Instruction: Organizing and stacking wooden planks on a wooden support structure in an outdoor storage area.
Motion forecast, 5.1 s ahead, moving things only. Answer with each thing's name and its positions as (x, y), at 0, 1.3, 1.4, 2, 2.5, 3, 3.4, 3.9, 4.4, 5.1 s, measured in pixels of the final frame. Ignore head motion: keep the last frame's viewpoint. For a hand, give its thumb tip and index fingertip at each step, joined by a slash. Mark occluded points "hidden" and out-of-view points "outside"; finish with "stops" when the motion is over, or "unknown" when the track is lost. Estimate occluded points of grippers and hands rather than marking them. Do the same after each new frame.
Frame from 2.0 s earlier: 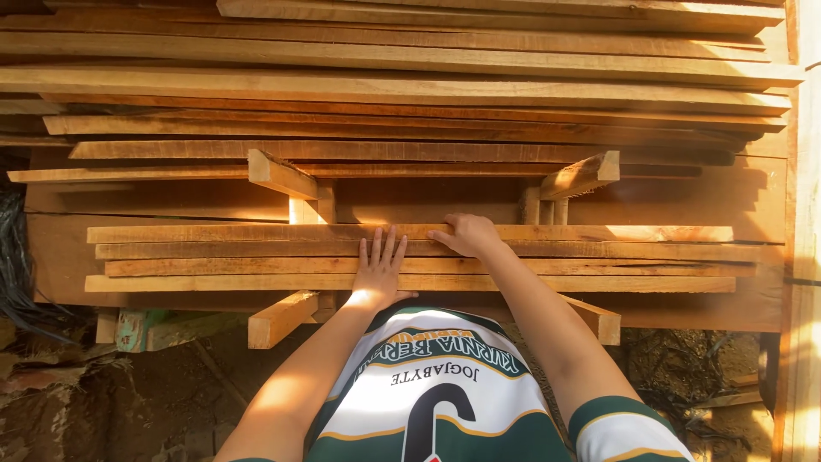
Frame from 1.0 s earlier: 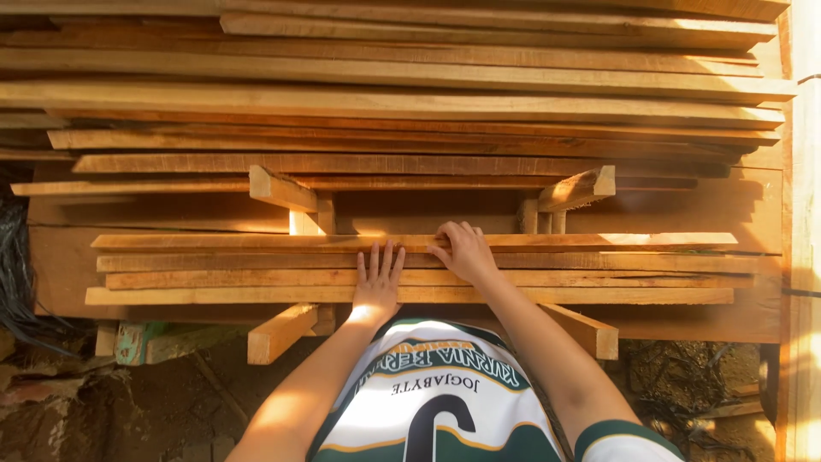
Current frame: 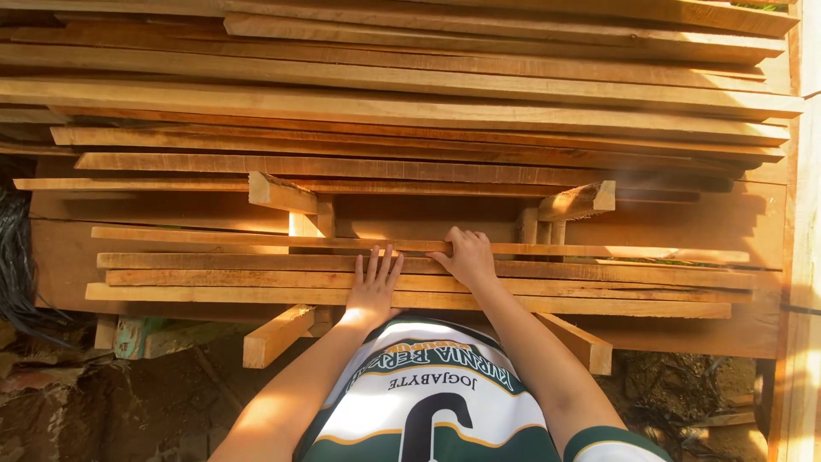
tan wooden plank: (417, 245) (402, 302) stops
orange cracked wooden plank: (426, 282) (426, 282) (426, 282) (426, 282) (418, 283) (414, 289) (424, 250) stops
left hand: (399, 310)/(402, 255) (407, 295)/(389, 240) (408, 299)/(391, 243) (392, 310)/(393, 275) (401, 303)/(390, 267) (394, 299)/(386, 278) (398, 256)/(383, 240) (392, 247)/(386, 239) (410, 309)/(392, 260) (396, 310)/(400, 268)
right hand: (429, 255)/(448, 241) (419, 272)/(441, 241) (419, 269)/(441, 241) (433, 307)/(441, 283) (434, 294)/(445, 273) (439, 297)/(447, 278) (436, 258)/(449, 247) (436, 254)/(448, 244) (426, 255)/(447, 247) (422, 264)/(448, 247)

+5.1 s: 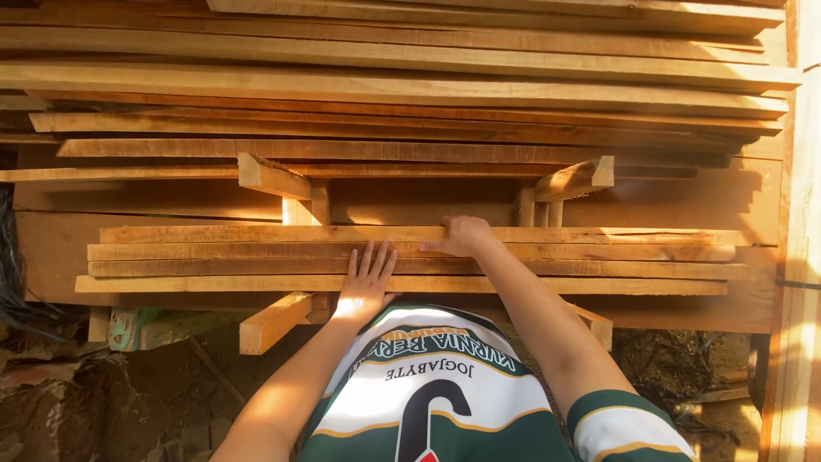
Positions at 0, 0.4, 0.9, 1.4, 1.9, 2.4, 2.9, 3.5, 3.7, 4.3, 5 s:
orange cracked wooden plank: (418, 234) (414, 237) (416, 235) (415, 240) (419, 251) (419, 251) (419, 251) (419, 251) (419, 251) (419, 251) (419, 230)
pale yellow wooden plank: (403, 284) (398, 286) (397, 284) (379, 293) (375, 258) (404, 230) (390, 227) (406, 234) (405, 233) (407, 234) (411, 217)
left hand: (394, 295)/(397, 252) (389, 280)/(403, 267) (388, 294)/(402, 273) (392, 302)/(398, 285) (388, 274)/(398, 257) (400, 250)/(405, 234) (404, 293)/(411, 243) (407, 295)/(399, 244) stops
right hand: (419, 247)/(445, 230) (422, 251)/(442, 229) (422, 250)/(442, 230) (420, 252)/(440, 233) (422, 255)/(438, 248) (429, 241)/(444, 221) (431, 233)/(444, 217) (435, 244)/(448, 227) (429, 244)/(451, 230) (416, 249)/(441, 233) (416, 230)/(442, 212)

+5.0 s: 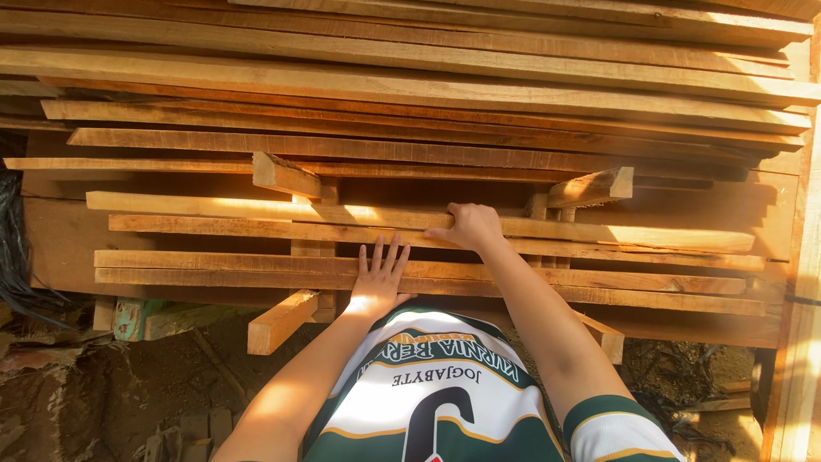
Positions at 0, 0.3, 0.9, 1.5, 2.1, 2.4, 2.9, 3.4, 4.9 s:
orange cracked wooden plank: (431, 239) (439, 230) (439, 230) (439, 230) (429, 216) (423, 238) (426, 239) (429, 238) (422, 249)
pale yellow wooden plank: (421, 221) (433, 236) (429, 257) (442, 274) (431, 256) stops
left hand: (414, 297)/(408, 247) (414, 294)/(407, 247) (409, 266)/(391, 230) (405, 268)/(392, 245) (413, 279)/(387, 238) (414, 280)/(389, 237) (408, 241)/(384, 222) (405, 245)/(381, 226) (402, 263)/(382, 239)
right hand: (426, 234)/(452, 216) (433, 253)/(458, 238) (444, 263)/(459, 241) (439, 257)/(459, 251) (438, 212)/(452, 205) (439, 235)/(447, 227) (425, 249)/(455, 233) (427, 246)/(454, 233) (436, 264)/(451, 245)

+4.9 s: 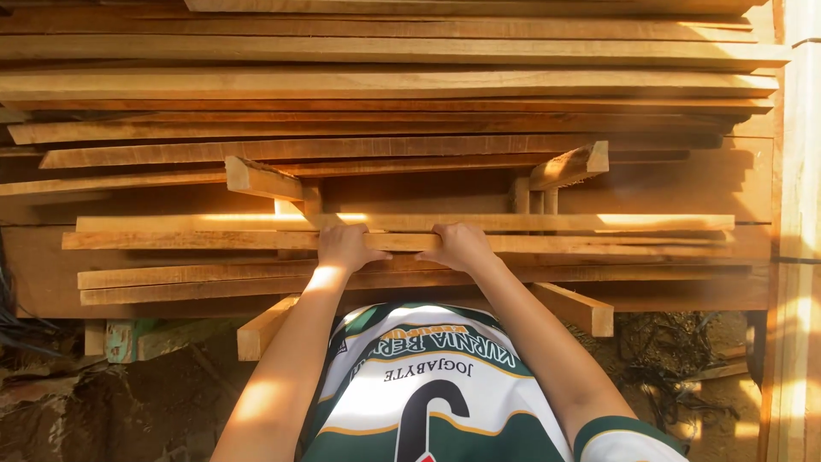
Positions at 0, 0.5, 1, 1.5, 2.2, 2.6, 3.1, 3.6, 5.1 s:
left hand: (389, 259)/(367, 237) (384, 253)/(367, 240) (391, 265)/(379, 232) (400, 282)/(374, 222) (404, 284)/(368, 221) (394, 299)/(389, 238) (377, 275)/(400, 255) (358, 278)/(382, 252) (381, 295)/(388, 232)
right hand: (421, 257)/(436, 237) (418, 245)/(433, 242) (430, 219)/(436, 207) (408, 239)/(443, 228) (422, 250)/(448, 228) (414, 251)/(441, 231) stops

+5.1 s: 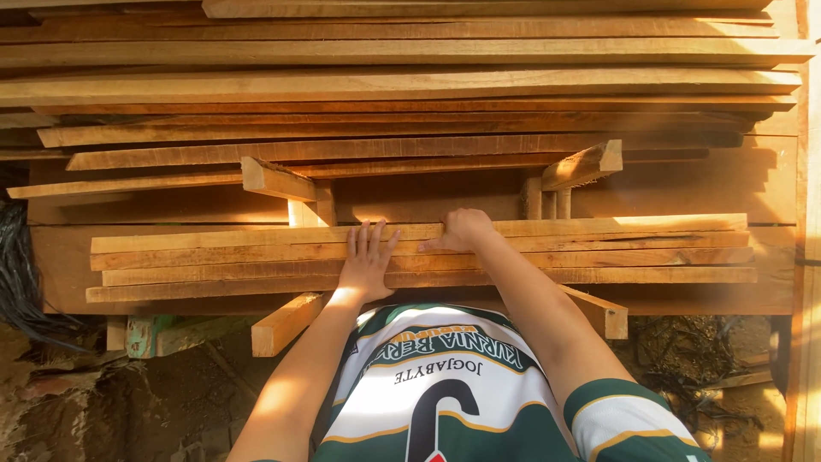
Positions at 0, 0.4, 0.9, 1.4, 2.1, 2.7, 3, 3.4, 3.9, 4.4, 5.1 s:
long pale wooden plank: (395, 83) (395, 83) (395, 83) (395, 83) (395, 83) (395, 83) (395, 83) (395, 83) (395, 83) (382, 90) (446, 146)
left hand: (389, 294)/(396, 231) (394, 292)/(402, 230) (392, 288)/(400, 231) (406, 294)/(402, 226) (399, 289)/(400, 219) (398, 287)/(401, 220) (397, 287)/(399, 220) (400, 288)/(397, 224) (419, 227)/(399, 223) (355, 110)/(337, 80) (398, 168)/(375, 131)
right hand: (420, 251)/(446, 228) (425, 249)/(451, 229) (430, 245)/(453, 225) (427, 251)/(446, 221) (469, 288)/(460, 215) (470, 283)/(459, 213) (465, 286)/(457, 215) (459, 290)/(455, 218) (446, 247)/(461, 213) (408, 107)/(421, 77) (491, 168)/(509, 129)

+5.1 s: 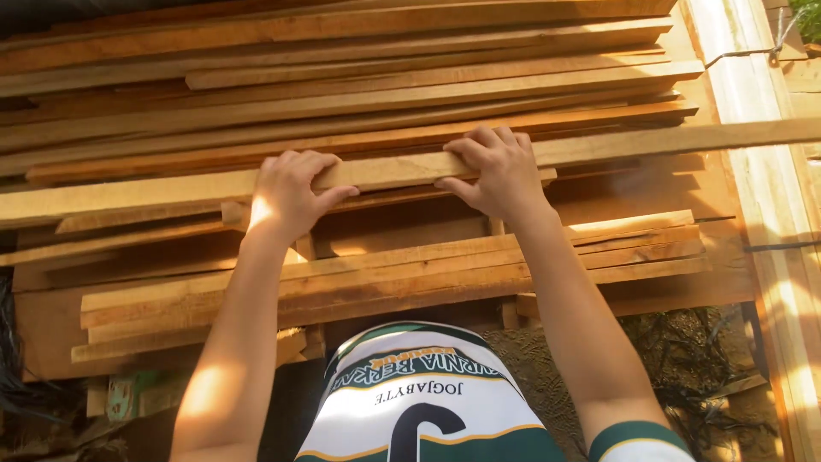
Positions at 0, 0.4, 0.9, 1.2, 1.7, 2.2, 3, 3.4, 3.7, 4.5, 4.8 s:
long pale wooden plank: (398, 171) (380, 267) (369, 310) (373, 314) (377, 314) (380, 303) (388, 308) (383, 310) (389, 310) (390, 308) (382, 307)
left hand: (358, 193)/(337, 165) (367, 281)/(359, 258) (374, 317)/(368, 297) (379, 328)/(376, 305) (376, 330)/(374, 306) (370, 318)/(368, 293) (376, 326)/(369, 306) (377, 326)/(374, 303) (379, 327)/(377, 300) (406, 317)/(405, 298) (405, 267)/(401, 264)
right hand: (440, 187)/(450, 152) (436, 272)/(437, 250) (435, 308)/(436, 285) (442, 318)/(443, 295) (446, 318)/(445, 295) (435, 310)/(438, 286) (436, 319)/(442, 295) (431, 314)/(432, 294) (427, 314)/(431, 293) (405, 272)/(422, 248) (395, 200)/(404, 185)

